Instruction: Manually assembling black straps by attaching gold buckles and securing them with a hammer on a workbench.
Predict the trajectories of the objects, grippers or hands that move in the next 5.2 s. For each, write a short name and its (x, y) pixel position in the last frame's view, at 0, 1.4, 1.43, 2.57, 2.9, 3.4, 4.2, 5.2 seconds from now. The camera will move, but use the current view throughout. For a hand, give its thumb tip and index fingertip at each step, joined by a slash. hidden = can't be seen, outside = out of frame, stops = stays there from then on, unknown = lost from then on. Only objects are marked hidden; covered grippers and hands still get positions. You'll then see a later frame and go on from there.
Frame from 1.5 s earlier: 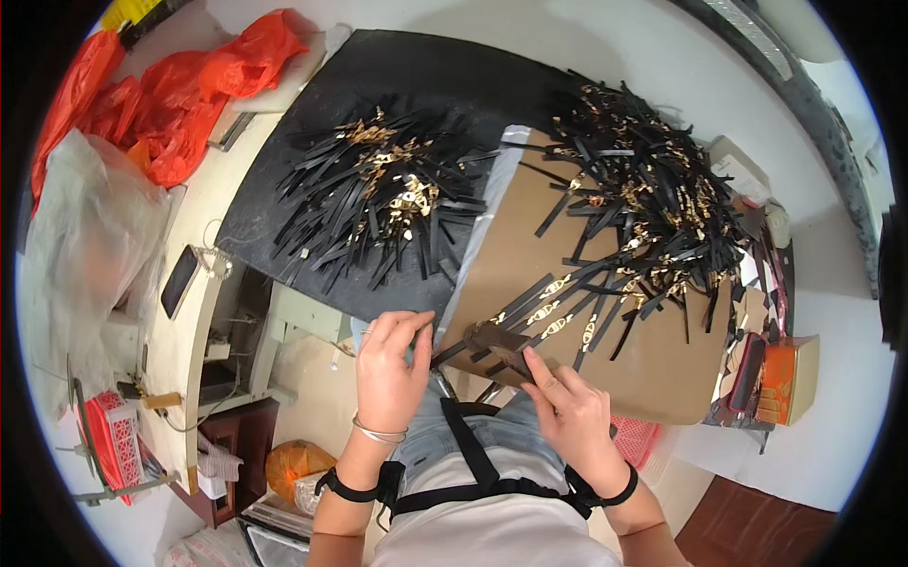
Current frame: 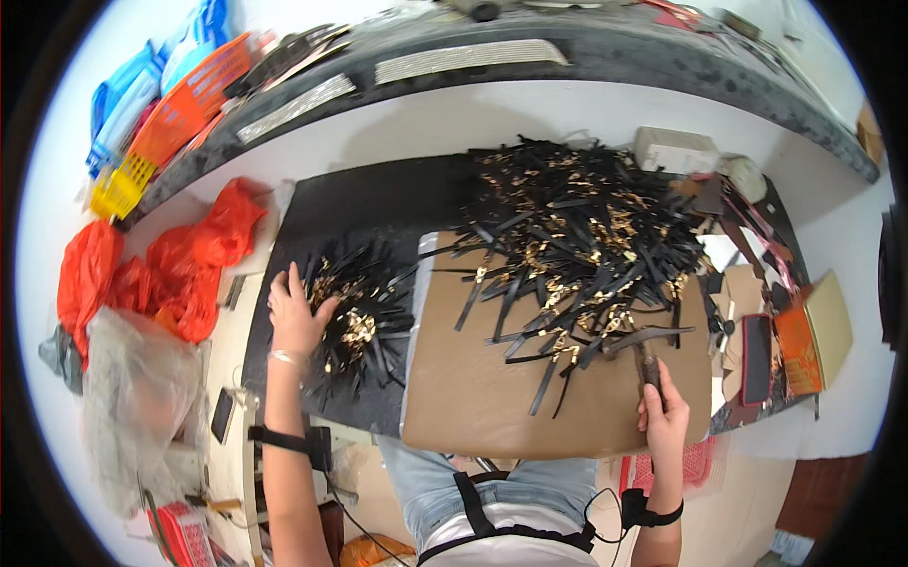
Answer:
hammer with dark handle: (648, 363) (659, 367) (659, 368) (584, 434) (579, 436) (589, 431) (564, 446) (492, 410)
left hand: (323, 299)/(294, 267) (471, 437)/(472, 422) (477, 437)/(477, 423) (469, 442)/(466, 433) (466, 443)/(472, 432) (483, 424)/(485, 413) (443, 435)/(440, 429) (447, 421)/(435, 407)
right hand: (647, 388)/(655, 361) (657, 392)/(668, 365) (656, 394)/(668, 367) (585, 458)/(595, 426) (580, 461)/(592, 428) (586, 457)/(601, 428) (568, 467)/(567, 438) (510, 437)/(497, 402)

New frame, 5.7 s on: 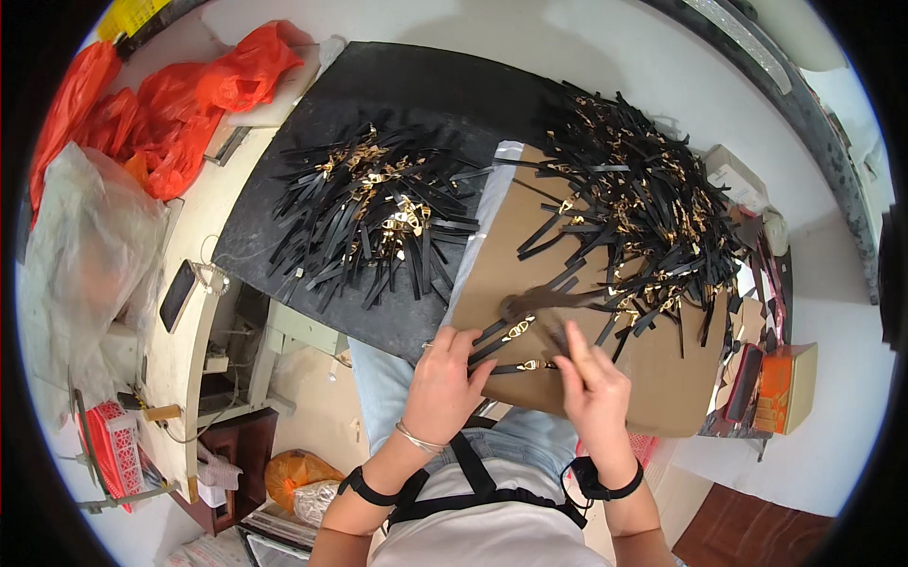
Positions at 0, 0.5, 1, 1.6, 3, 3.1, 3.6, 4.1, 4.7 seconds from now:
hammer with dark handle: (559, 330) (690, 362) (676, 363) (670, 360) (679, 367) (669, 378) (609, 385) (600, 380) (622, 383)
black strap with gold buckle: (528, 305) (523, 310) (412, 165) hidden hidden hidden hidden hidden hidden
black strap with gold buckle: (518, 329) (513, 334) (410, 170) hidden hidden hidden hidden hidden hidden
black strap with gold buckle: (532, 366) (530, 364) (417, 175) hidden hidden hidden hidden hidden hidden
bunch of black buckled straps: hidden hidden hidden (594, 241) (514, 324) (516, 323) (520, 327) (523, 325) (546, 318)
left hand: (489, 363)/(476, 337) (492, 380)/(477, 350) (374, 181)/(364, 188) (598, 248)/(578, 243) (494, 369)/(493, 362) (497, 369)/(496, 368) (503, 351)/(506, 345) (501, 344)/(496, 341) (545, 333)/(531, 332)
right hand: (560, 358)/(570, 320) (679, 387)/(695, 365) (669, 387)/(679, 366) (665, 385)/(674, 363) (671, 390)/(682, 368) (666, 401)/(680, 378) (606, 412)/(622, 380) (600, 402)/(615, 370) (615, 411)/(633, 376)

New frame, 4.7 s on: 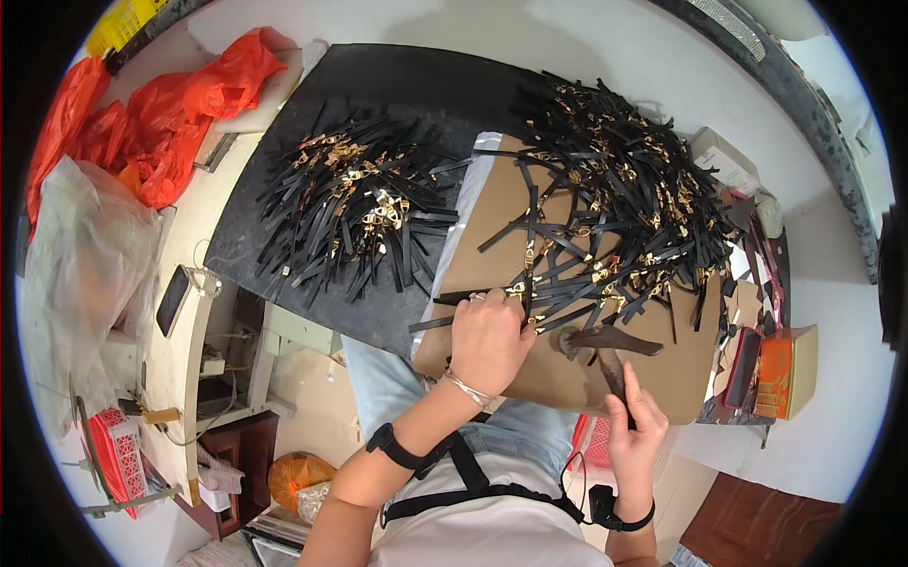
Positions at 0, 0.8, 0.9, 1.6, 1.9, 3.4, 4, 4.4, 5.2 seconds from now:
hammer with dark handle: (611, 369) (551, 350) (567, 341) (599, 328) (569, 324) (560, 259) (607, 307) (693, 339) (690, 332)
bunch of black buckled straps: (532, 305) (510, 306) (506, 312) (515, 315) (514, 316) (513, 319) (513, 317) (506, 318) (350, 143)
left hand: (530, 320)/(516, 319) (462, 332)/(464, 327) (467, 331)/(466, 323) (479, 317)/(481, 310) (476, 312)/(477, 305) (465, 312)/(453, 307) (511, 355)/(471, 281) (482, 341)/(465, 306) (379, 186)/(364, 146)
right hand: (606, 398)/(623, 362) (564, 378)/(566, 341) (569, 372)/(576, 333) (597, 360)/(610, 321) (577, 353)/(585, 315) (566, 293)/(575, 251) (609, 335)/(623, 299) (685, 359)/(696, 339) (678, 354)/(685, 335)

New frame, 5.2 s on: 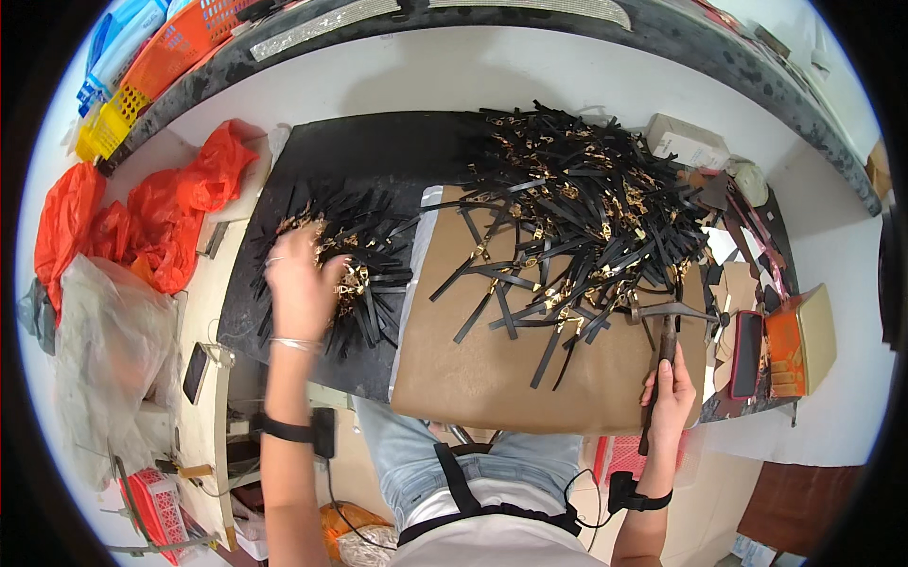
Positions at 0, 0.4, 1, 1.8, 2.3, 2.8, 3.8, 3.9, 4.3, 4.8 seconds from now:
hammer with dark handle: (668, 337) (666, 337) (666, 338) (549, 360) (503, 372) (485, 386) (675, 349) stops
black strap with gold buckle: hidden hidden (459, 360) (451, 354) (452, 356) (454, 354) (470, 369) (461, 367) (454, 404) (450, 408)
left hand: (339, 259)/(318, 227) (481, 304)/(478, 292) (457, 386)/(453, 371) (440, 360)/(427, 354) (438, 400)/(426, 392) (430, 390)/(425, 387) (467, 382)/(457, 371) (461, 378)/(456, 366) (455, 424)/(458, 400) (447, 420)/(444, 400)
right hand: (664, 361)/(672, 339) (661, 363)/(669, 340) (661, 364)/(673, 340) (558, 389)/(563, 351) (519, 402)/(514, 365) (509, 415)/(500, 377) (556, 402)/(550, 386) (523, 404)/(514, 391) (475, 389)/(456, 379) (469, 403)/(455, 403)

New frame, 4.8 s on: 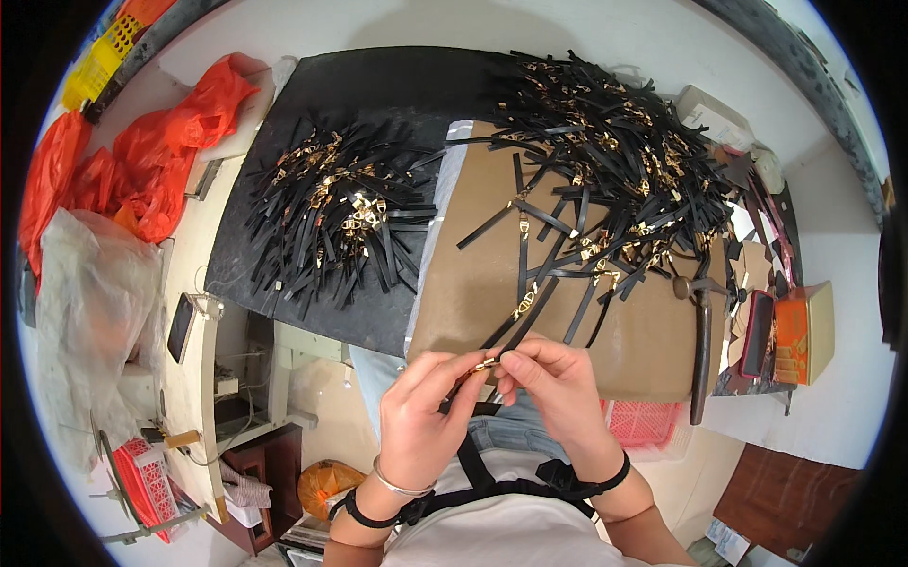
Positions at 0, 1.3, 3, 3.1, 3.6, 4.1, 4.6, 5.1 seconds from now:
hammer with dark handle: (704, 316) (704, 316) (704, 316) (704, 316) (704, 316) (706, 313) (551, 350) (645, 335)
black strap with gold buckle: (485, 364) (515, 352) (496, 370) (497, 368) (491, 354) (457, 325) (463, 324) (466, 326)
left hand: (481, 377)/(479, 355) (514, 365)/(511, 360) (490, 380)/(492, 377) (494, 376)/(494, 376) (483, 354)/(489, 356) (447, 333)/(444, 316) (452, 333)/(440, 315) (456, 335)/(452, 320)
right hand: (507, 358)/(489, 358) (531, 347)/(523, 332) (509, 364)/(492, 367) (508, 363)/(491, 363) (555, 339)/(536, 330) (701, 315)/(716, 310) (564, 352)/(558, 325) (649, 344)/(665, 308)

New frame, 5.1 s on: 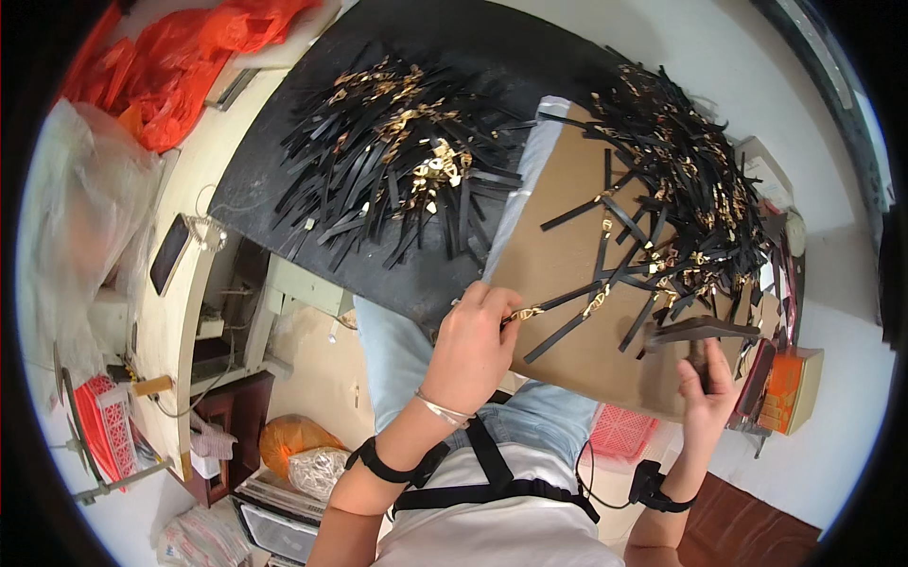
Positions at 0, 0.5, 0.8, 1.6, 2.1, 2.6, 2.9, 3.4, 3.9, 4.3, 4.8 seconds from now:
hammer with dark handle: (698, 357) (730, 352) stops
black strap with gold buckle: (606, 196) (606, 196) (606, 196) (578, 198) (583, 229) (547, 305) (533, 291) (547, 285) stops
black strap with gold buckle: (607, 225) (607, 225) (607, 225) (607, 225) (593, 230) (558, 299) (554, 303) (556, 306) (562, 310) (564, 310) (556, 311)
black strap with gold buckle: hidden hidden hidden hidden (610, 228) (601, 331) (569, 332) stops
left hand: (513, 320)/(513, 303) (548, 334)/(537, 325) (537, 318)/(535, 311) (545, 208)/(534, 198) (576, 253)/(562, 252) (534, 328)/(512, 338) (507, 310)/(485, 307) (547, 317)/(553, 305) (557, 317)/(563, 304) (558, 316)/(556, 310) (546, 355)/(540, 331)
right hand: (684, 365)/(704, 335) (719, 352)/(729, 342) (717, 350)/(731, 337) outside/(733, 554) (612, 237)/(613, 223) (585, 377)/(589, 359) (544, 390)/(548, 368) (599, 317)/(601, 296) (578, 312)/(580, 302) (578, 309)/(578, 303) (717, 349)/(740, 345)

